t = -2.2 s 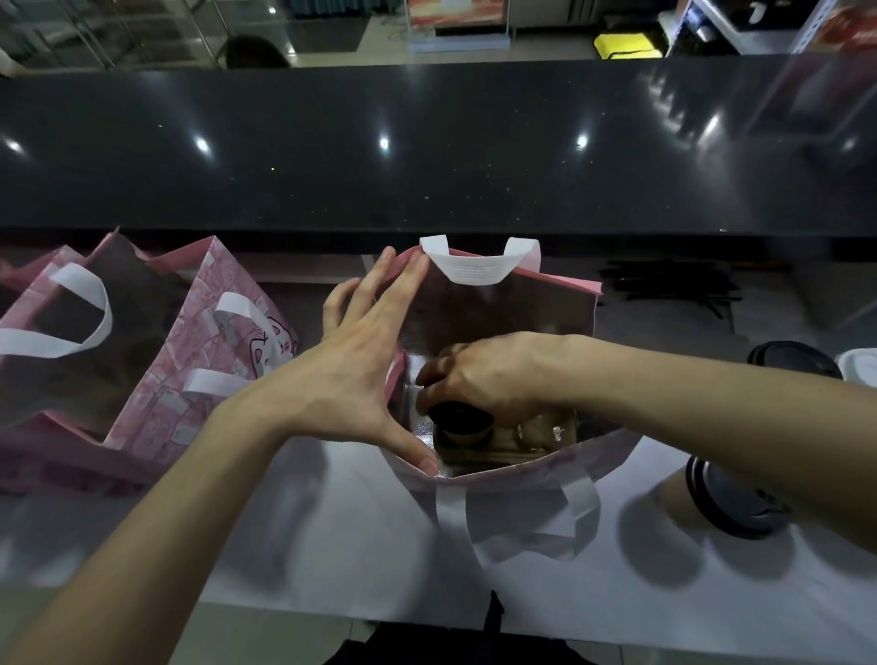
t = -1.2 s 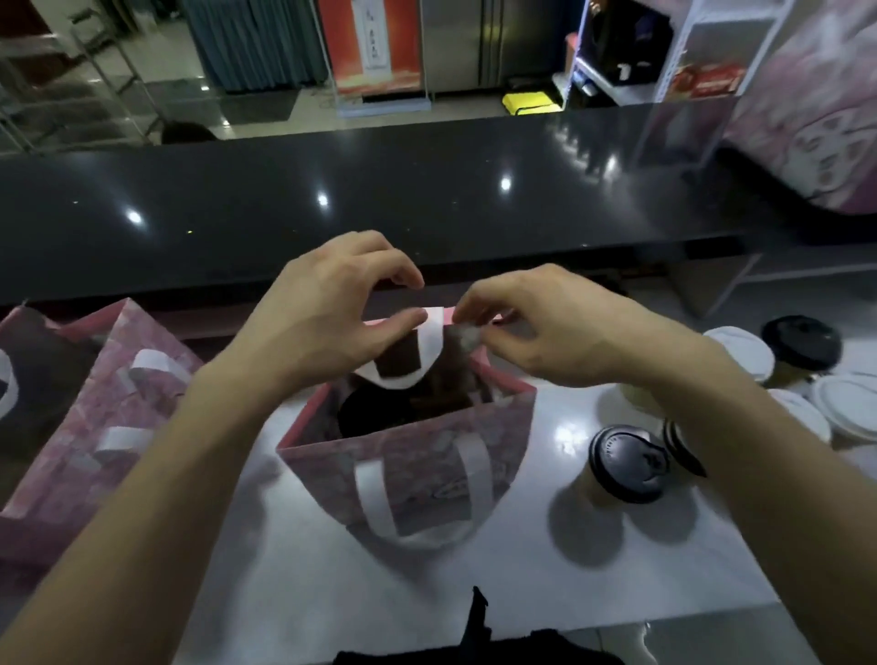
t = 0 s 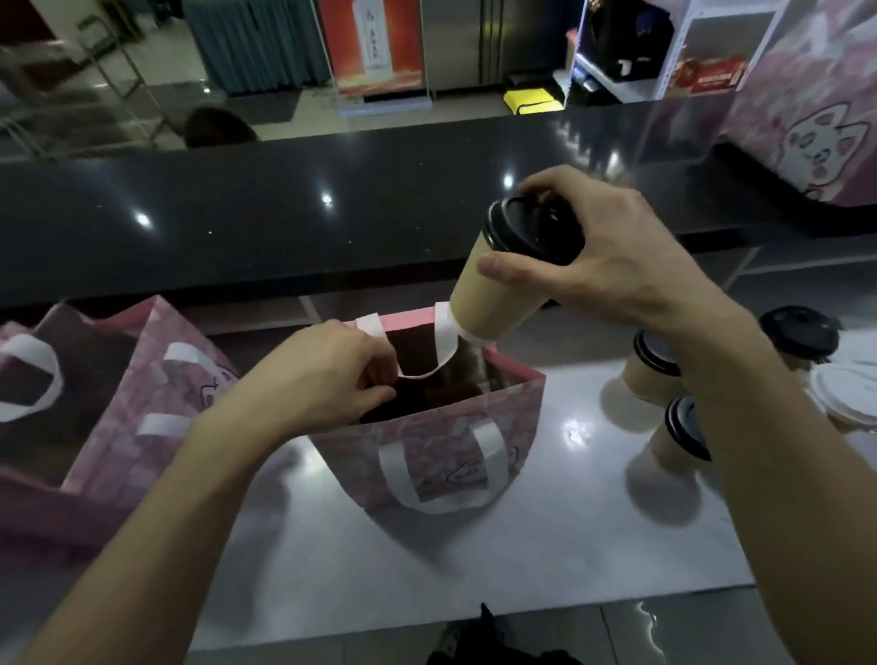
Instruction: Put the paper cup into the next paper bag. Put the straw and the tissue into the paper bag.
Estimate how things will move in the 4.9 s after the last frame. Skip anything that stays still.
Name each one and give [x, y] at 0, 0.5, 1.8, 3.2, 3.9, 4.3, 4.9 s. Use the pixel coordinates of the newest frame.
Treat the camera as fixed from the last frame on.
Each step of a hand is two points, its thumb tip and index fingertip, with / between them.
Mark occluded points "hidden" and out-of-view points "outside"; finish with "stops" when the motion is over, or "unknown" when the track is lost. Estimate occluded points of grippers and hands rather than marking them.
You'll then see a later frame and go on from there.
paper cup with black lid: [507, 271] [436, 331] [447, 403] hidden hidden hidden hidden
left hand: [396, 388]/[393, 382] [399, 447]/[380, 294] [407, 447]/[386, 291] [782, 328]/[758, 289] [875, 318]/[862, 316] outside [873, 317]/[866, 317]
right hand: [484, 258]/[512, 196] [435, 355]/[444, 262] [461, 401]/[418, 340] outside outside outside outside

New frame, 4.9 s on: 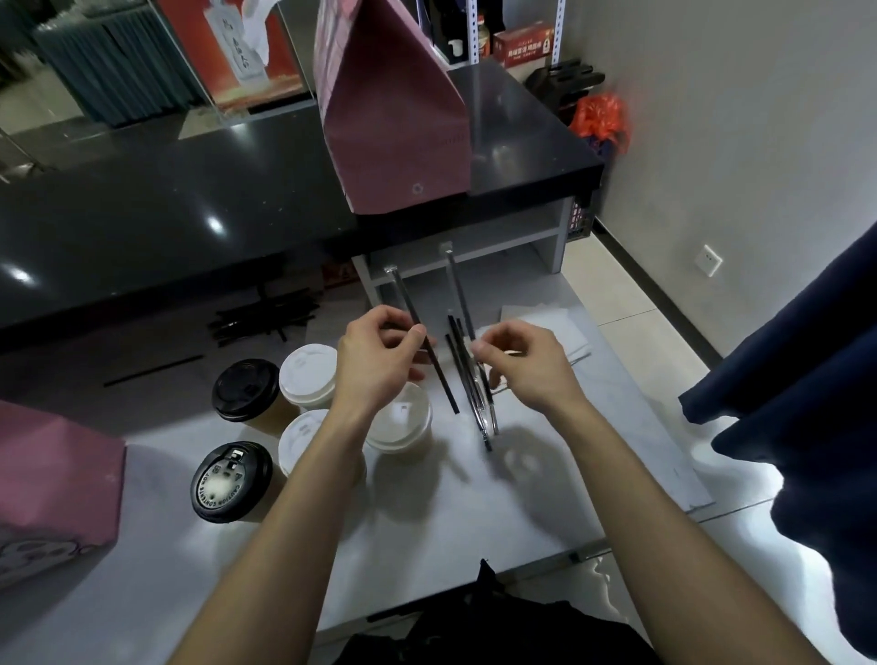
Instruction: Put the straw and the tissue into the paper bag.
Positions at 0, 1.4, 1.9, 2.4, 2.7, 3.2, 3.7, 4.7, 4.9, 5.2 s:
wrapped black straws: [436, 333] [452, 270] [403, 253] [462, 265] [431, 232] [398, 264] [182, 288] outside outside outside
white tissues: [548, 329] [472, 325] [440, 294] [479, 321] [478, 309] [440, 277] [336, 322] [116, 448] [169, 466] [163, 491]
left hand: [418, 327]/[413, 328] [466, 297]/[462, 296] [426, 275]/[419, 278] [474, 296]/[470, 298] [450, 244]/[450, 255] [402, 245]/[423, 254] [221, 291]/[229, 283] outside outside outside
right hand: [474, 347]/[484, 354] [529, 302]/[519, 307] [515, 345]/[512, 348] [510, 263]/[501, 282] [512, 290]/[509, 288] [431, 286]/[431, 295] [260, 314]/[285, 322] outside outside outside

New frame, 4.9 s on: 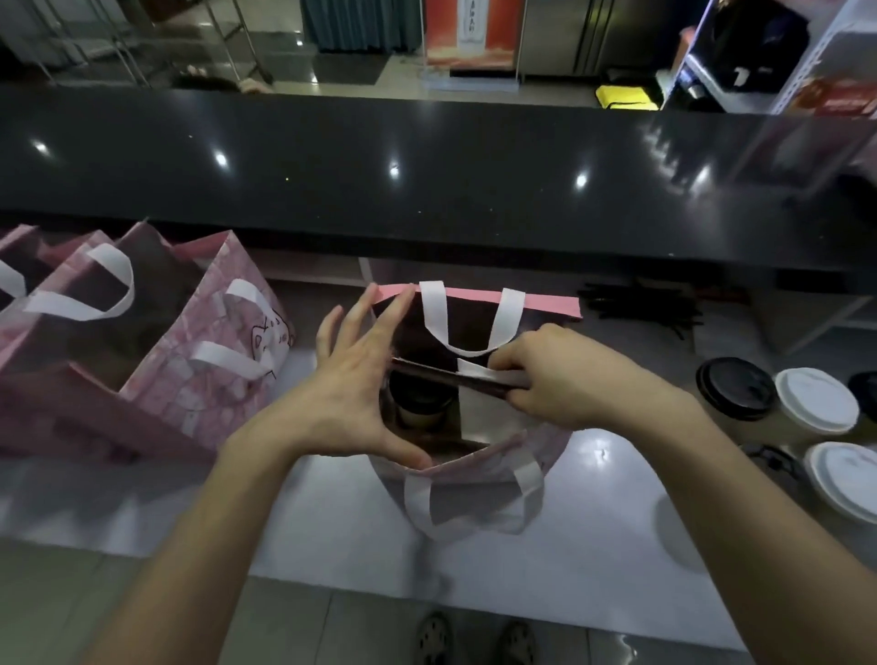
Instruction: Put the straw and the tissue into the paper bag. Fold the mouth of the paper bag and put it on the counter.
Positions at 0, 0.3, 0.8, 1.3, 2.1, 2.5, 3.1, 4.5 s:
pink cat-print bag with white handles: [469, 418] [469, 418] [464, 412] [475, 402] [464, 396] [467, 393] [463, 397] [465, 403]
wrapped black straws: [452, 377] [453, 425] hidden hidden hidden hidden hidden hidden
white tissues: [489, 404] [465, 426] hidden hidden hidden hidden hidden hidden
left hand: [430, 464]/[406, 289] [432, 462]/[418, 293] [390, 377]/[363, 323] [429, 344]/[441, 330] [394, 385]/[401, 269] [385, 343]/[396, 322] [369, 341]/[368, 329] [378, 340]/[387, 327]
right hand: [523, 386]/[516, 396] [505, 416]/[488, 411] [574, 381]/[591, 353] [592, 336]/[569, 342] [533, 375]/[566, 318] [537, 362]/[552, 333] [538, 371]/[559, 340] [549, 353]/[558, 344]

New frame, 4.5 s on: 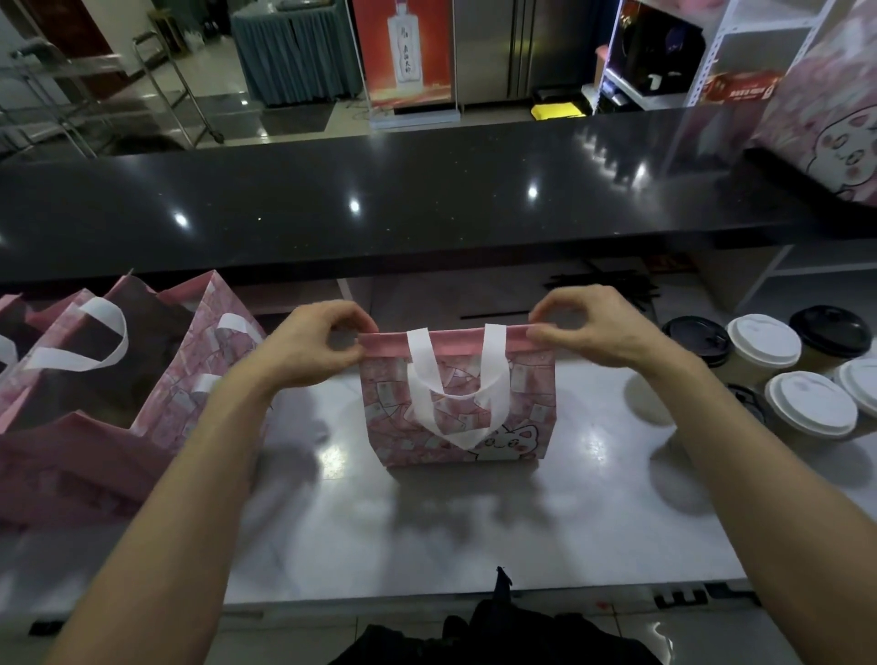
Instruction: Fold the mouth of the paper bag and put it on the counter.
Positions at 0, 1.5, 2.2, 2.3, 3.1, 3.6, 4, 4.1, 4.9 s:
pink cat-print bag with white handles: [458, 396] [455, 404] [458, 397] [460, 393] [474, 386] [477, 393] [482, 401] [482, 408] [498, 401]
left hand: [368, 348]/[375, 335] [383, 363]/[380, 353] [397, 332]/[391, 326] [405, 328]/[390, 297] [465, 471]/[429, 402] [465, 484]/[417, 419] [481, 495]/[437, 408] [484, 506]/[431, 409] [470, 477]/[443, 381]
right hand: [525, 332]/[532, 325] [519, 352]/[525, 346] [530, 343]/[546, 351] [537, 351]/[559, 359] [507, 461]/[516, 376] [503, 483]/[533, 394] [507, 482]/[552, 408] [504, 498]/[562, 418] [518, 486]/[554, 382]

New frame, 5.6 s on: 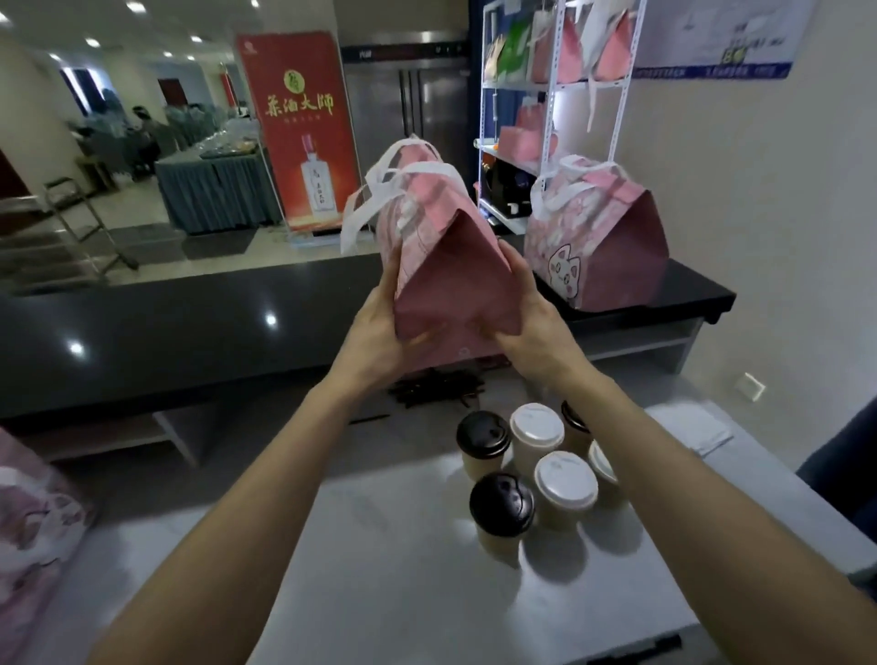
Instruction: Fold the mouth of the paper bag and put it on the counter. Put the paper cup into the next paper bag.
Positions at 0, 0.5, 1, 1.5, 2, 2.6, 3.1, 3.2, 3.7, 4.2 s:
pink cat-print bag with white handles: [445, 267] [482, 270] [488, 271] [515, 260] stops
pink cat-print bag with white handles: [34, 535] [34, 535] [34, 535] [34, 535] [34, 535] [34, 535] [24, 538] [22, 548] [168, 519] [342, 472]
left hand: [453, 323]/[400, 236] [496, 318]/[429, 264] [492, 298]/[452, 250] [512, 308]/[481, 241] [413, 395]/[399, 366] outside outside outside outside [245, 488]/[249, 435]
right hand: [470, 322]/[503, 240] [518, 318]/[538, 252] [537, 340]/[546, 312] [558, 393]/[562, 377] [479, 400]/[473, 372] [103, 567]/[121, 524] outside outside [117, 508]/[119, 473] [341, 461]/[357, 423]

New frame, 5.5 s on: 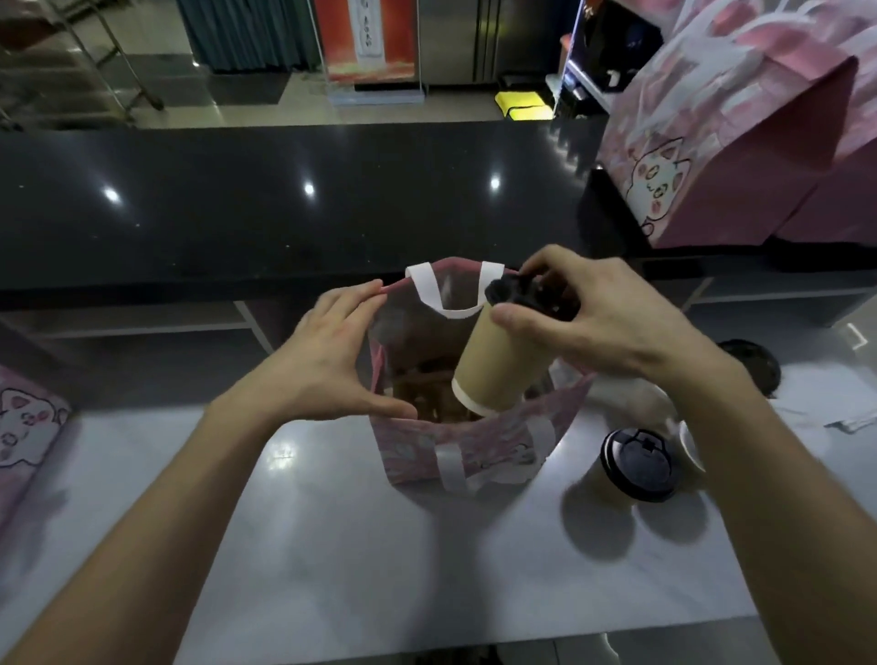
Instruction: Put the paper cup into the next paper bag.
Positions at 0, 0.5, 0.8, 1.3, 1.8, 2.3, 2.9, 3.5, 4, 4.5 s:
paper cup with black lid: [507, 350] [422, 376] [417, 388] [419, 367] hidden hidden [440, 377] stops
paper cup with black lid: [629, 469] [629, 469] [629, 469] [629, 469] [629, 469] [656, 412] [554, 314] [483, 367] [486, 380] [498, 371]
left hand: [417, 408]/[388, 289] [414, 436]/[396, 286] [411, 430]/[392, 288] [406, 391]/[403, 302] [563, 353]/[560, 320] [585, 354]/[573, 328] [472, 390]/[458, 322] [477, 429]/[446, 278] [474, 428]/[443, 278] [466, 354]/[461, 304]
right hand: [498, 308]/[516, 281] [425, 400]/[423, 345] [424, 407]/[395, 348] [412, 389]/[403, 337] [631, 408]/[616, 366] [642, 437]/[645, 376] [550, 271]/[545, 252] [490, 384]/[451, 315] [497, 387]/[456, 326] [492, 370]/[478, 330]

